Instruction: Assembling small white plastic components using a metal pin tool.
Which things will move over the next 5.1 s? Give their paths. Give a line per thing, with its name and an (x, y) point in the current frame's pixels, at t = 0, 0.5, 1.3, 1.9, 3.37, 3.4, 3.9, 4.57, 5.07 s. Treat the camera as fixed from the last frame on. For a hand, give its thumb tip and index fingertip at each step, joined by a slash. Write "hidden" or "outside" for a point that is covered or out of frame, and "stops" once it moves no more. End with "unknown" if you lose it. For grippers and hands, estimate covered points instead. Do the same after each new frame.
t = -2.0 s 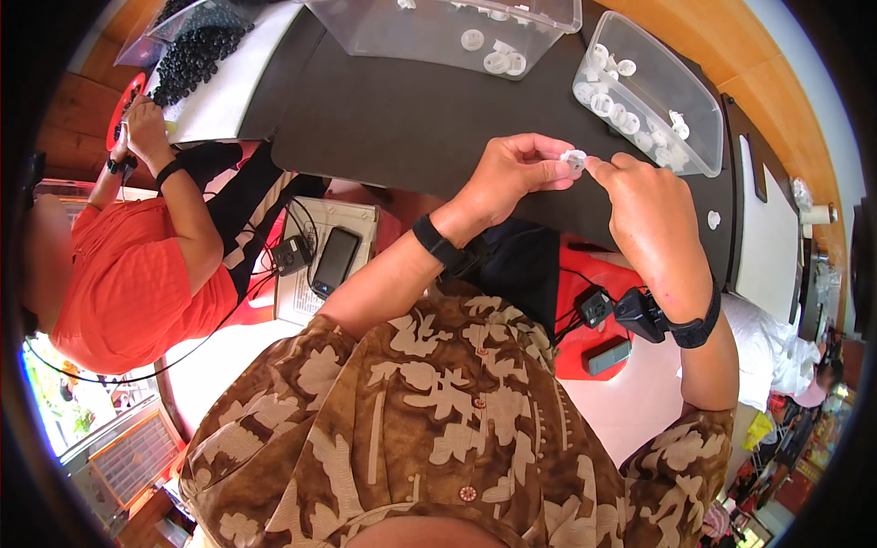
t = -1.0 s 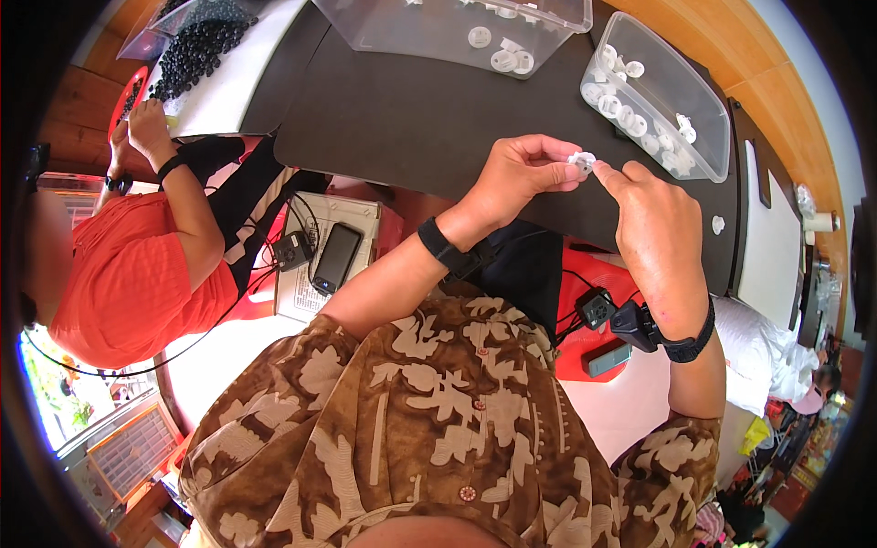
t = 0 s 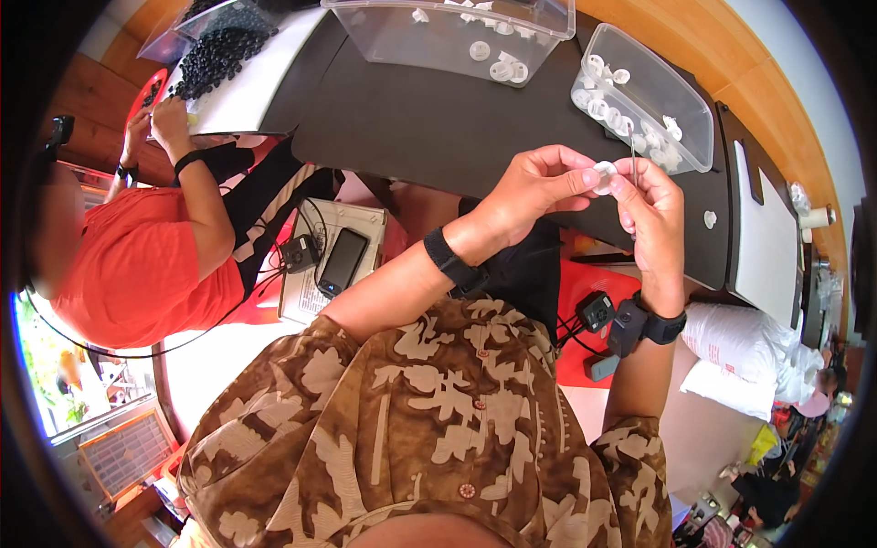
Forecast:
small white round plastic component: (603, 177) (593, 176) (569, 154) stops
thin metal pin tool: (634, 167) (626, 152) (586, 157) (580, 157) (586, 156) (586, 157) stops
left hand: (589, 179)/(592, 166) (583, 183)/(590, 161) (561, 157)/(567, 143) stops
right hand: (615, 175)/(612, 173) (611, 159)/(602, 153) (623, 192)/(602, 162) (615, 188)/(593, 159) (620, 181)/(605, 160) (622, 182)/(606, 160) (611, 179)/(597, 159) stops

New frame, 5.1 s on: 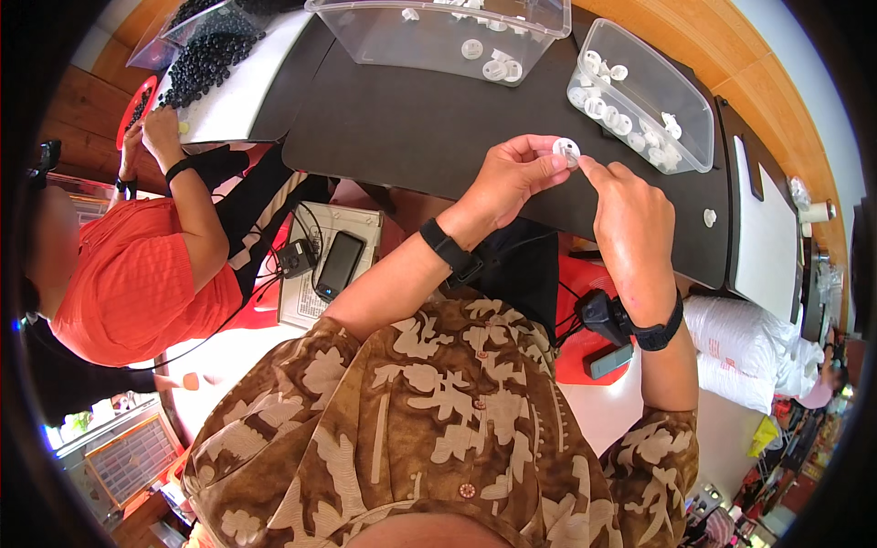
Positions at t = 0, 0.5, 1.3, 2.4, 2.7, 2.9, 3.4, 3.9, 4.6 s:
thin metal pin tool: (577, 160) (577, 160) (577, 159) (597, 153) (590, 146) (582, 144) (602, 173) (590, 172) (585, 176)
right hand: (606, 186)/(594, 164) (605, 184)/(594, 162) (604, 186)/(596, 165) (608, 172)/(600, 151) (581, 169)/(582, 140) (575, 169)/(573, 145) (607, 192)/(596, 191) (611, 189)/(599, 178) (607, 192)/(600, 181)

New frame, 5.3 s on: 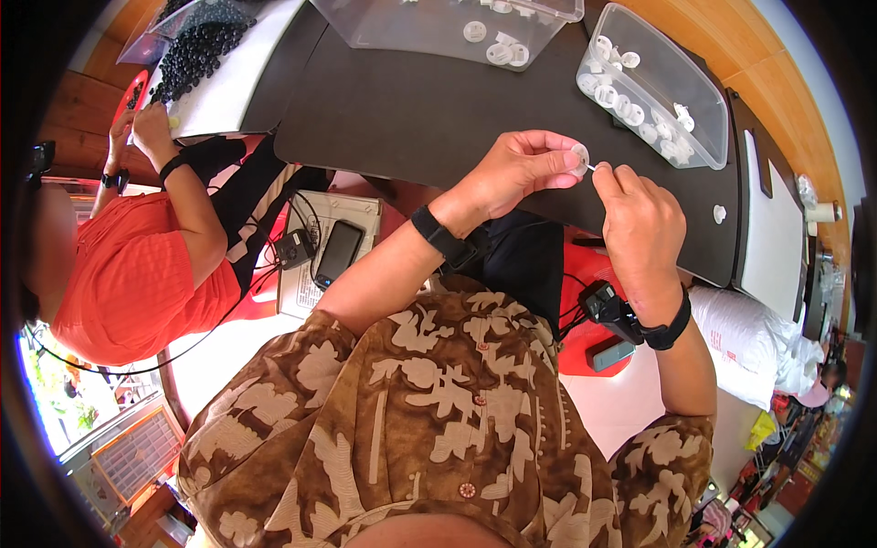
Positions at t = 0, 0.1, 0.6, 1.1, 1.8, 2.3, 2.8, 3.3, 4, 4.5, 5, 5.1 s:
small white round plastic component: (578, 159) (578, 159) (581, 161) (583, 165) (509, 64) (446, 3) stops
thin metal pin tool: (591, 167) (589, 168) (587, 169) (590, 145) (631, 87) (649, 61) (690, 93) (620, 144) (622, 135) (623, 129) stops
small white round plastic component: hidden hidden hidden hidden hidden hidden (661, 85) (585, 139) (572, 142) (578, 146) (574, 152) (570, 143)
left hand: (570, 154)/(579, 149) (569, 153)/(579, 148) (572, 156)/(581, 152) (570, 162)/(579, 147) (567, 148)/(584, 138) (575, 160)/(592, 149) (569, 161)/(583, 143) (576, 155)/(582, 132) (563, 151)/(566, 132) (562, 153)/(564, 136) (561, 160)/(564, 140) (560, 150)/(560, 130)
right hand: (613, 188)/(610, 183) (611, 188)/(609, 184) (612, 188)/(609, 185) (593, 164)/(593, 156) (654, 9)/(656, 6) (649, 70)/(643, 60) (668, 97)/(660, 92) (596, 156)/(590, 139) (588, 138)/(583, 132) (590, 145)/(588, 131) stops

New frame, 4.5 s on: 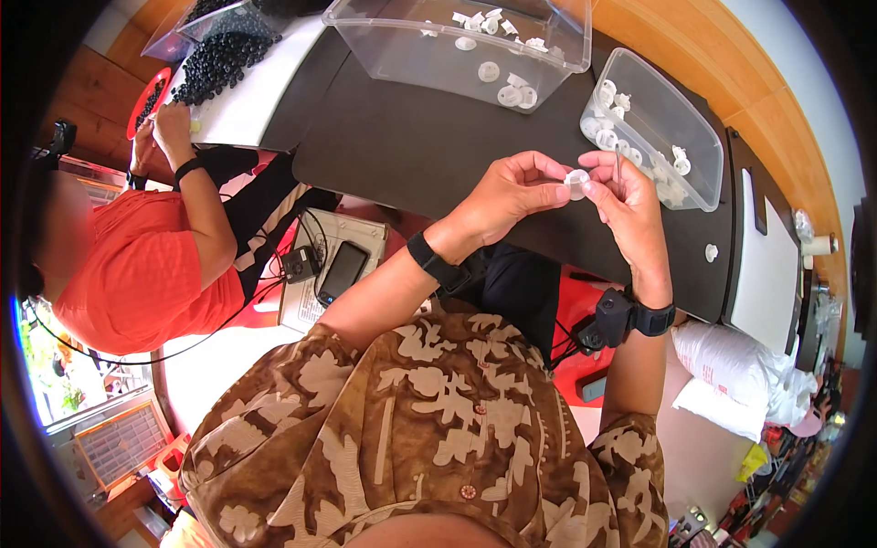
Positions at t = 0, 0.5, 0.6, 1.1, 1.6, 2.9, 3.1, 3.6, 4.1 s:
thin metal pin tool: (618, 169) (616, 161) (619, 165) (612, 176) (605, 167) (603, 210) (604, 213) (606, 219) (608, 234)
right hand: (588, 183)/(586, 170) (589, 181)/(586, 170) (590, 178)/(587, 168) (584, 190)/(578, 187) (582, 182)/(582, 176) (575, 193)/(578, 182) unknown

